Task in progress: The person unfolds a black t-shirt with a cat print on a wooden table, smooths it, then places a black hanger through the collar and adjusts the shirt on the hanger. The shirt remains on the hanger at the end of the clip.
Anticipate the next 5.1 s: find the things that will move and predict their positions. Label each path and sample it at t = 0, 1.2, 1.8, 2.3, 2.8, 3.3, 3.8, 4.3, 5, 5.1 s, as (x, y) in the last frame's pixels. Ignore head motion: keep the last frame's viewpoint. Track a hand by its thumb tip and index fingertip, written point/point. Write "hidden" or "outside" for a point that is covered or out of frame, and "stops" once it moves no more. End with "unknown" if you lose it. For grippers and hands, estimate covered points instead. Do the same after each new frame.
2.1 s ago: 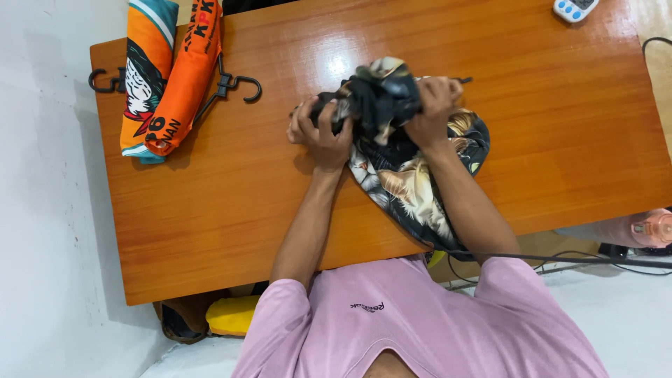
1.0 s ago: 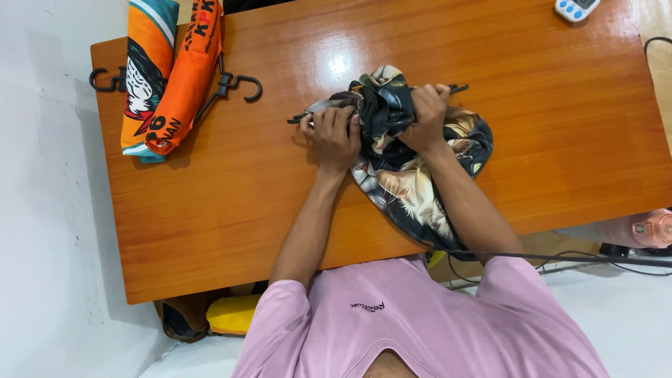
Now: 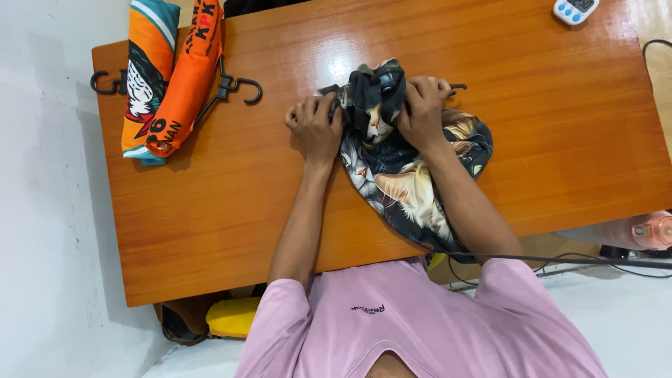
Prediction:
black plastic hanger: (377, 96) (372, 89) (385, 86) (378, 95) (376, 99) (379, 85) (380, 91) (379, 95) (385, 86) (386, 82)
left hand: (338, 106)/(333, 95) (319, 103)/(316, 94) (328, 103)/(329, 95) (338, 105)/(330, 98) (342, 109)/(339, 98) (324, 98)/(317, 94) (332, 102)/(330, 96) (332, 102)/(329, 98) (319, 107)/(314, 106) (317, 107)/(313, 106)
right hand: (402, 94)/(400, 91) (427, 80)/(422, 74) (422, 76)/(417, 71) (411, 91)/(403, 88) (407, 93)/(403, 87) (427, 81)/(418, 73) (425, 84)/(413, 76) (412, 91)/(407, 87) (427, 76)/(422, 67) (430, 75)/(429, 63)

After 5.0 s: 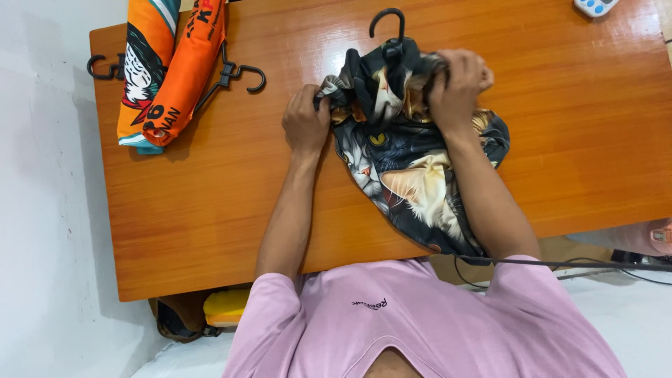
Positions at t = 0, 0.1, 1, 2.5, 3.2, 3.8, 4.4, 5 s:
black plastic hanger: (396, 76) (397, 71) (395, 79) (389, 88) (386, 82) (381, 83) (381, 81) (392, 77)
left hand: (324, 97)/(319, 95) (323, 96)/(319, 95) (320, 94)/(323, 87) (378, 111)/(364, 76) (356, 103)/(346, 75) (346, 94)/(340, 81) (334, 91)/(309, 76) (315, 83)/(274, 76)
right hand: (441, 65)/(436, 56) (444, 65)/(443, 51) (437, 74)/(430, 61) (417, 85)/(411, 71) (397, 93)/(404, 62) (423, 80)/(421, 76) (429, 73)/(433, 71) (435, 72)/(438, 70)

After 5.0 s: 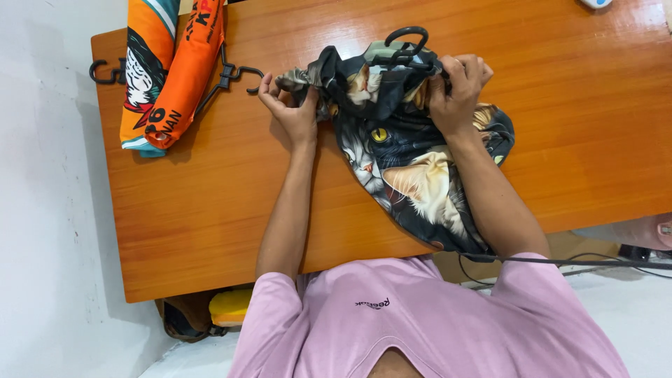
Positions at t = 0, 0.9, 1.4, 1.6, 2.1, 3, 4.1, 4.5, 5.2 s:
black plastic hanger: (391, 73) (412, 56) (404, 64) (404, 66) (398, 73) (397, 59) (393, 82) (393, 81) (399, 74)
left hand: (314, 81)/(274, 75) (296, 87)/(278, 76) (292, 89)/(294, 78) (284, 88)/(283, 74) (317, 91)/(302, 76) (328, 95)/(286, 76) (351, 109)/(346, 83) (342, 99)/(350, 74) (343, 108)/(355, 92)
right hand: (434, 67)/(437, 65) (459, 54)/(461, 50) (446, 63)/(450, 60) (447, 63)/(451, 61) (436, 70)/(441, 68) (439, 61)/(442, 55) (413, 80)/(423, 57) (407, 82)/(414, 60) (432, 62)/(428, 52)

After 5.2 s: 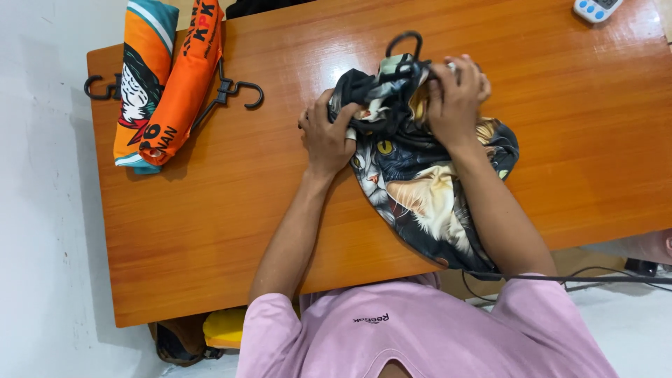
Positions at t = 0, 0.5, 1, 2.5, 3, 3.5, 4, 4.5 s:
left hand: (343, 124)/(356, 108) (353, 118)/(340, 101) (344, 126)/(339, 98) (347, 114)/(332, 101) stops
right hand: (434, 77)/(430, 68) (424, 96)/(423, 84) (418, 92)/(424, 74) (437, 73)/(453, 84) (440, 85)/(437, 76) (430, 81)/(440, 57) (451, 92)/(453, 52) (432, 91)/(425, 71)

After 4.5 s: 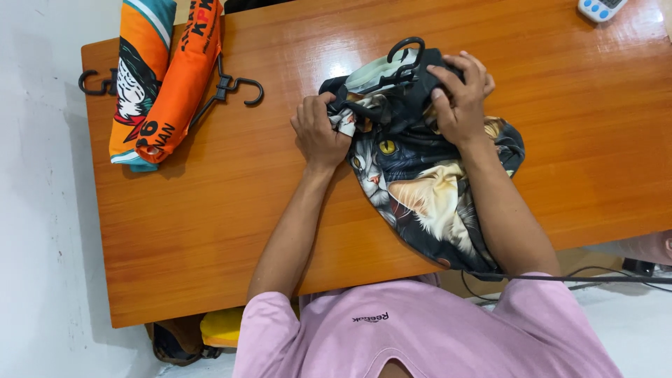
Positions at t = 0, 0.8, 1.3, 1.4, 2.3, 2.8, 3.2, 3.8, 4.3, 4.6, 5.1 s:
black plastic hanger: (401, 88) (399, 96) (399, 96) (400, 97) (402, 89) (399, 95) (400, 98) (409, 99) (408, 107) (404, 108) (402, 109)
left hand: (348, 114)/(334, 100) (351, 114)/(335, 101) (350, 113)/(334, 102) (354, 112)/(335, 101) (354, 117)/(353, 93) (358, 109)/(342, 99) (352, 112)/(344, 109) (364, 118)/(345, 113) (352, 116)/(353, 112) (352, 115)/(353, 110) (357, 114)/(352, 108)
right hand: (436, 89)/(429, 69) (431, 92)/(429, 72) (413, 100)/(420, 74) (417, 96)/(419, 78) (428, 86)/(437, 55) (426, 86)/(431, 77) (417, 93)/(429, 89) (430, 80)/(437, 73) (434, 94)/(434, 92) (429, 96)/(429, 94) (426, 97)/(425, 95)

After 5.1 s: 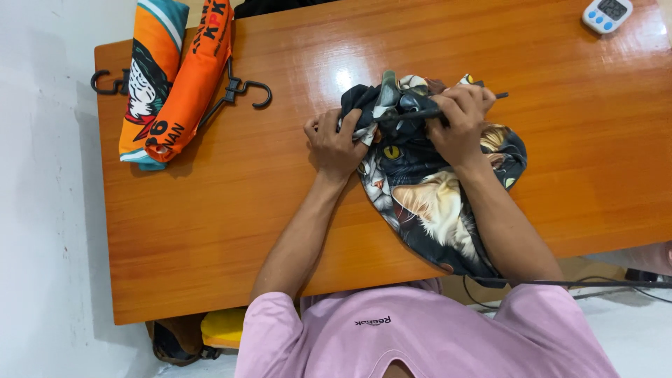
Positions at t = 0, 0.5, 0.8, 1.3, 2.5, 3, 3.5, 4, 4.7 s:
black plastic hanger: (408, 114) (410, 111) (413, 103) (408, 102) (407, 99) (407, 102) (407, 106) (400, 105) (404, 93)
left hand: (364, 118)/(359, 112) (370, 120)/(357, 114) (366, 116)/(352, 114) (362, 115)/(351, 113) (365, 114)/(351, 112) (368, 119)/(355, 111) (374, 120)/(361, 101) (361, 113)/(354, 105) (353, 110)/(345, 98)
right hand: (432, 104)/(432, 102) (429, 102)/(434, 97) (474, 88)/(470, 72) (459, 87)/(456, 70) (460, 82)/(452, 66) (452, 93)/(442, 83) (435, 108)/(426, 98) (433, 111)/(428, 102) (455, 93)/(444, 77)

